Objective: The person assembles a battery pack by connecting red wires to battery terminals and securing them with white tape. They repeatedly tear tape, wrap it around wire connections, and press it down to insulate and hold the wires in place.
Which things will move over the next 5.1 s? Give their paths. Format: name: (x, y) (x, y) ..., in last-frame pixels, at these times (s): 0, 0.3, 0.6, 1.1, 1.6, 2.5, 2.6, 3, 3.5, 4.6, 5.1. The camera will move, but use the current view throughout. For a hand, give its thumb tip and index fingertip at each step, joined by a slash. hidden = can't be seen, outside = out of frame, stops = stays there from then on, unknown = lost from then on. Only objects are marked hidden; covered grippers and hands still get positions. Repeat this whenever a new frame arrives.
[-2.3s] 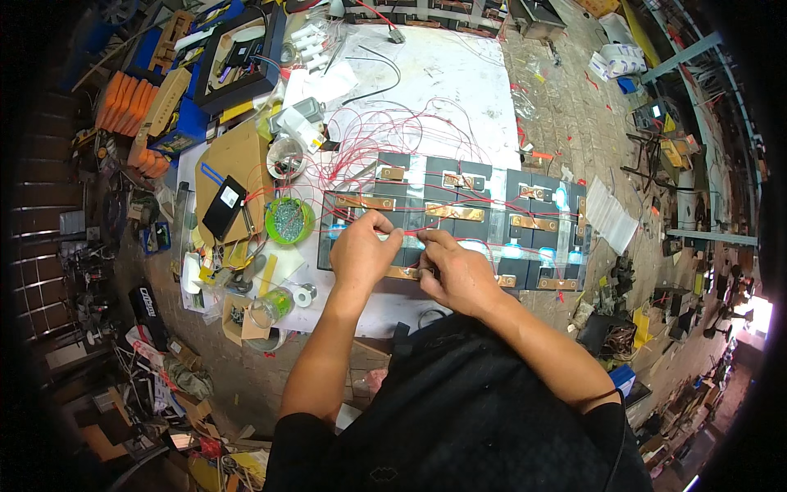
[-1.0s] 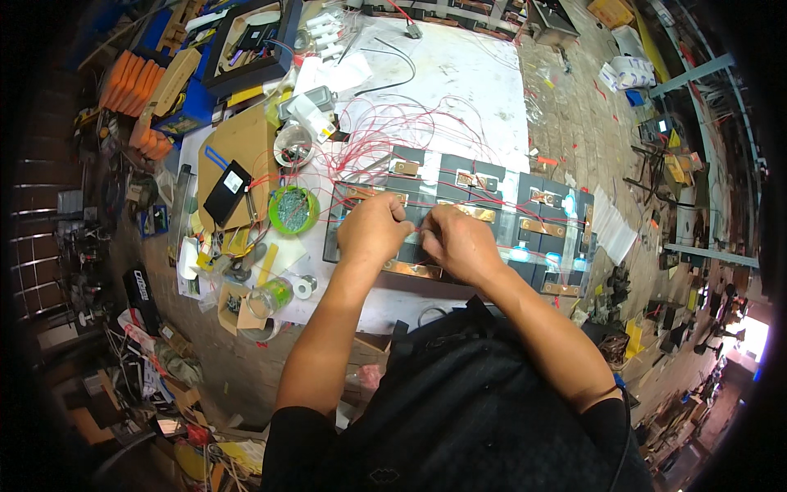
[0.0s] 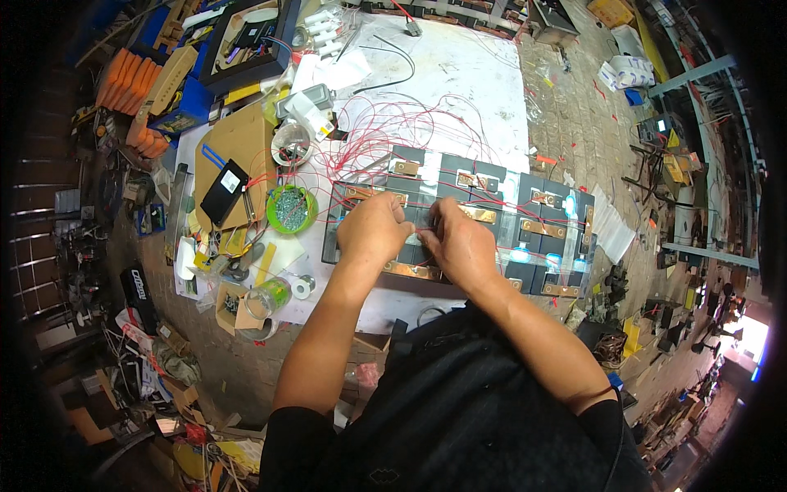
left hand: (410, 229)/(394, 225) (410, 229)/(393, 225) (406, 228)/(393, 225) (418, 251)/(425, 225) (466, 269)/(469, 234) (470, 269)/(468, 236) (469, 268)/(467, 235) (470, 268)/(471, 235) (472, 268)/(475, 232) (480, 272)/(477, 228) (465, 278)/(448, 237)
right hand: (426, 230)/(435, 224) (424, 246)/(423, 232) (421, 266)/(423, 227) (439, 296)/(433, 264) (497, 276)/(497, 261) (499, 241)/(506, 242) (498, 237)/(505, 241) (493, 246)/(496, 242) (489, 257)/(483, 237) (523, 314)/(519, 302) (518, 330)/(512, 321)

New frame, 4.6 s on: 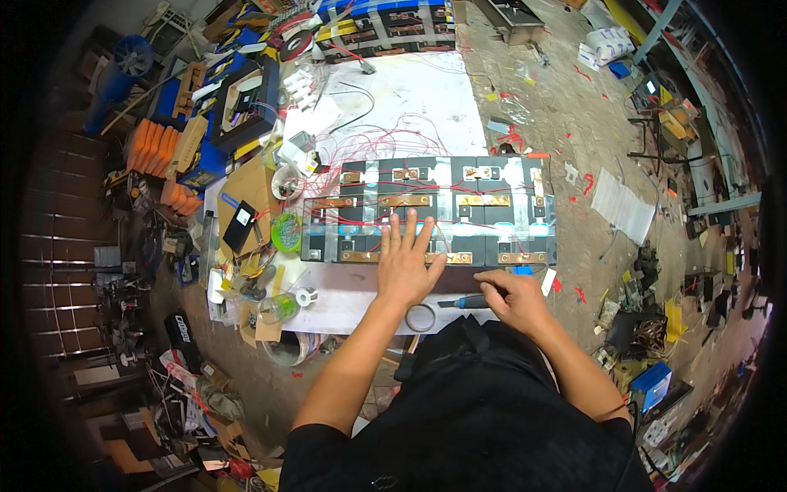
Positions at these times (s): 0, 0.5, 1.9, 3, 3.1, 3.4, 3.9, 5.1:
roll of white tape: (419, 317) (419, 317) (420, 316) (395, 302) (396, 303) (401, 296) (404, 293) (413, 296)
left hand: (442, 257)/(429, 217) (422, 262)/(399, 227) (414, 317)/(413, 324) (389, 313)/(375, 293) (397, 317)/(386, 297) (400, 320)/(391, 306) stops
right hand: (485, 288)/(478, 277) (489, 309)/(483, 300) (471, 320)/(467, 312) (417, 326)/(417, 319) (417, 327)/(418, 318) (418, 324)/(422, 316) (421, 327)/(420, 319) (424, 328)/(422, 320)

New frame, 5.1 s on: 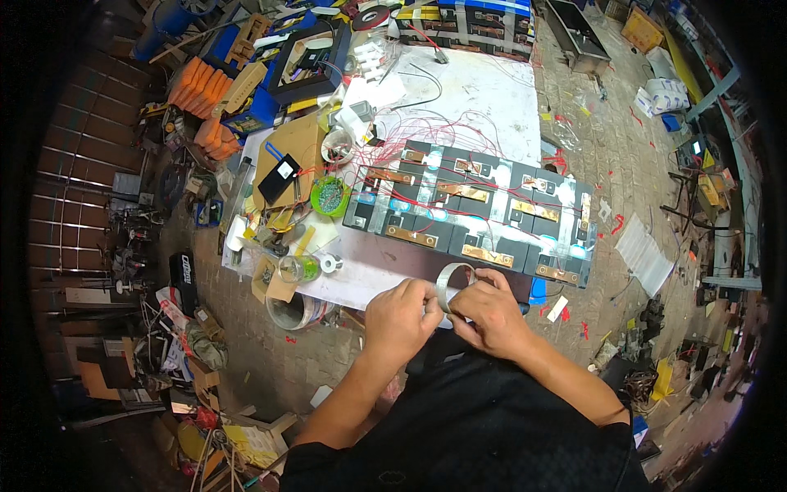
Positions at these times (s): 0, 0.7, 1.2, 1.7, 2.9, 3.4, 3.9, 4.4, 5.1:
roll of white tape: (455, 284) (458, 278) (460, 282) (462, 275) (459, 274) (489, 242) (499, 244) (493, 252) (483, 271)
strip of white tape: hidden hidden hidden (433, 287) (445, 298) (443, 282) (455, 278) (447, 281) (451, 291)
left hand: (433, 301)/(427, 295) (432, 294)/(431, 287) (433, 296)/(431, 293) (437, 296)/(430, 283) (437, 325)/(434, 321) (429, 310)/(422, 287) (441, 282)/(449, 289) (437, 283)/(441, 292) (434, 297)/(442, 296)
right hand: (455, 319)/(456, 310) (456, 312)/(458, 304) (455, 315)/(458, 308) (459, 306)/(463, 300) (451, 299)/(445, 263) (463, 277)/(460, 264) (475, 274)/(471, 254) (475, 286)/(464, 266) (471, 287)/(478, 251)

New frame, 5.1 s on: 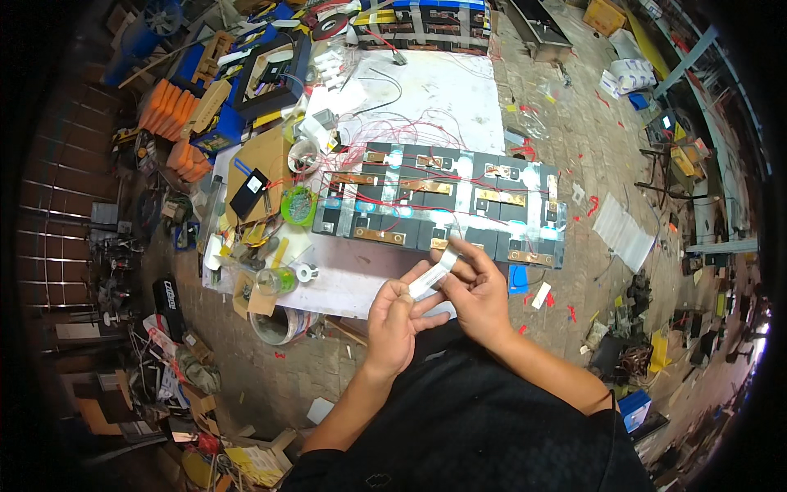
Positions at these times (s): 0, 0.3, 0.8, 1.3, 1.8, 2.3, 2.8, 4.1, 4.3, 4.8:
roll of white tape: (453, 262) (437, 272) (424, 270) (395, 268) (383, 264) (386, 271) (357, 280) (385, 291) stops
blue and black utility knife: hidden hidden hidden (466, 300) (434, 300) (419, 285) (461, 263) (462, 294) stops
strip of white tape: (423, 284) (412, 294) (400, 299) (373, 289) (367, 284) (375, 292) (359, 303) (399, 288) (406, 278) (429, 240)
left hand: (407, 292)/(414, 290) (395, 304)/(400, 304) (379, 309)/(383, 310) (358, 301)/(362, 303) (353, 295)/(360, 294) (358, 299)/(370, 296) (345, 309)/(359, 308) (386, 299)/(395, 300) (389, 292)/(407, 293) (317, 296)/(335, 292)
right hand: (442, 279)/(447, 242) (440, 278)/(438, 254) (439, 266)/(430, 252) (479, 311)/(479, 295) (447, 316)/(447, 292) (433, 302)/(435, 278) (466, 283)/(470, 256) (441, 294)/(429, 259) (416, 289)/(395, 254) (436, 241)/(437, 237)

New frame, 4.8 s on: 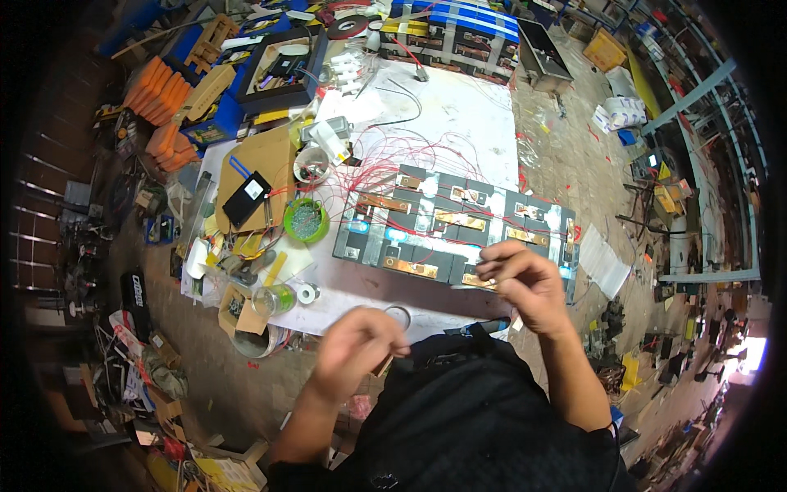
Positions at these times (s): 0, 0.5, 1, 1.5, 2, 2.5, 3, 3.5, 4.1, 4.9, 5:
strip of white tape: (489, 284) (469, 293) (420, 262) (399, 251) (402, 251) (402, 254) (398, 251) (386, 242) (383, 231) stops
bunch of red wires: (413, 232) (413, 232) (396, 233) (386, 233) (389, 234) (387, 234) stops
left hand: (378, 341)/(391, 335) (372, 330)/(364, 323) (386, 231)/(384, 225) (380, 233)/(373, 228) (384, 232)/(370, 222) (375, 237)/(371, 227) stops
right hand: (496, 285)/(499, 282) (478, 296)/(479, 295) (435, 263)/(436, 262) (405, 253)/(404, 253) (406, 254)/(408, 256) (407, 258)/(409, 259) (407, 257)/(408, 257) (389, 245)/(393, 245) (385, 232)/(394, 225) (398, 245)/(390, 225) (399, 247)/(391, 225)

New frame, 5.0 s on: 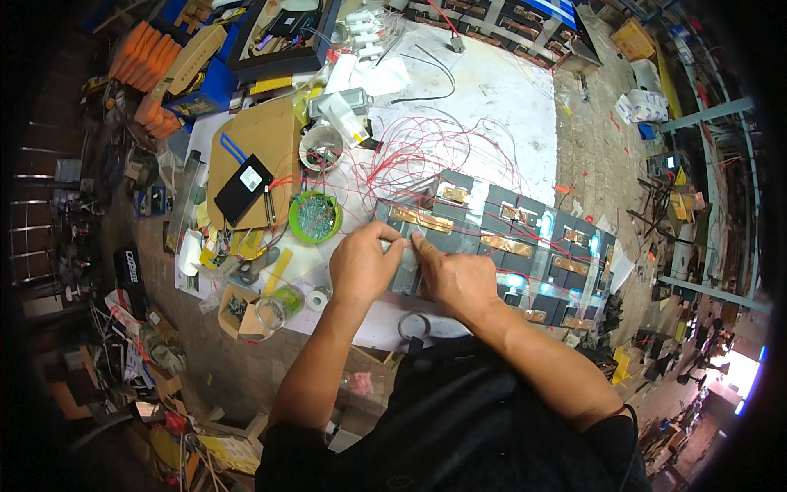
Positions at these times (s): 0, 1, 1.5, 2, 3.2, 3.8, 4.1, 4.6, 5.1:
bunch of red wires: (409, 242) (442, 258) (455, 262) (489, 269) (500, 277) stops
left hand: (403, 245)/(393, 242) (404, 250)/(410, 241) (407, 254)/(414, 239) (447, 253)/(430, 242) (506, 297)/(507, 265) (475, 294)/(465, 267) (435, 257)/(432, 242) (454, 245)/(451, 242) (466, 252)/(459, 250)
right hand: (429, 265)/(419, 237) (533, 347)/(529, 319) (534, 365)/(530, 346) (536, 373)/(532, 356) (562, 347)/(555, 330) (575, 317)/(568, 301) (560, 297)/(555, 278) (523, 223)/(523, 212) (496, 208)/(493, 198)

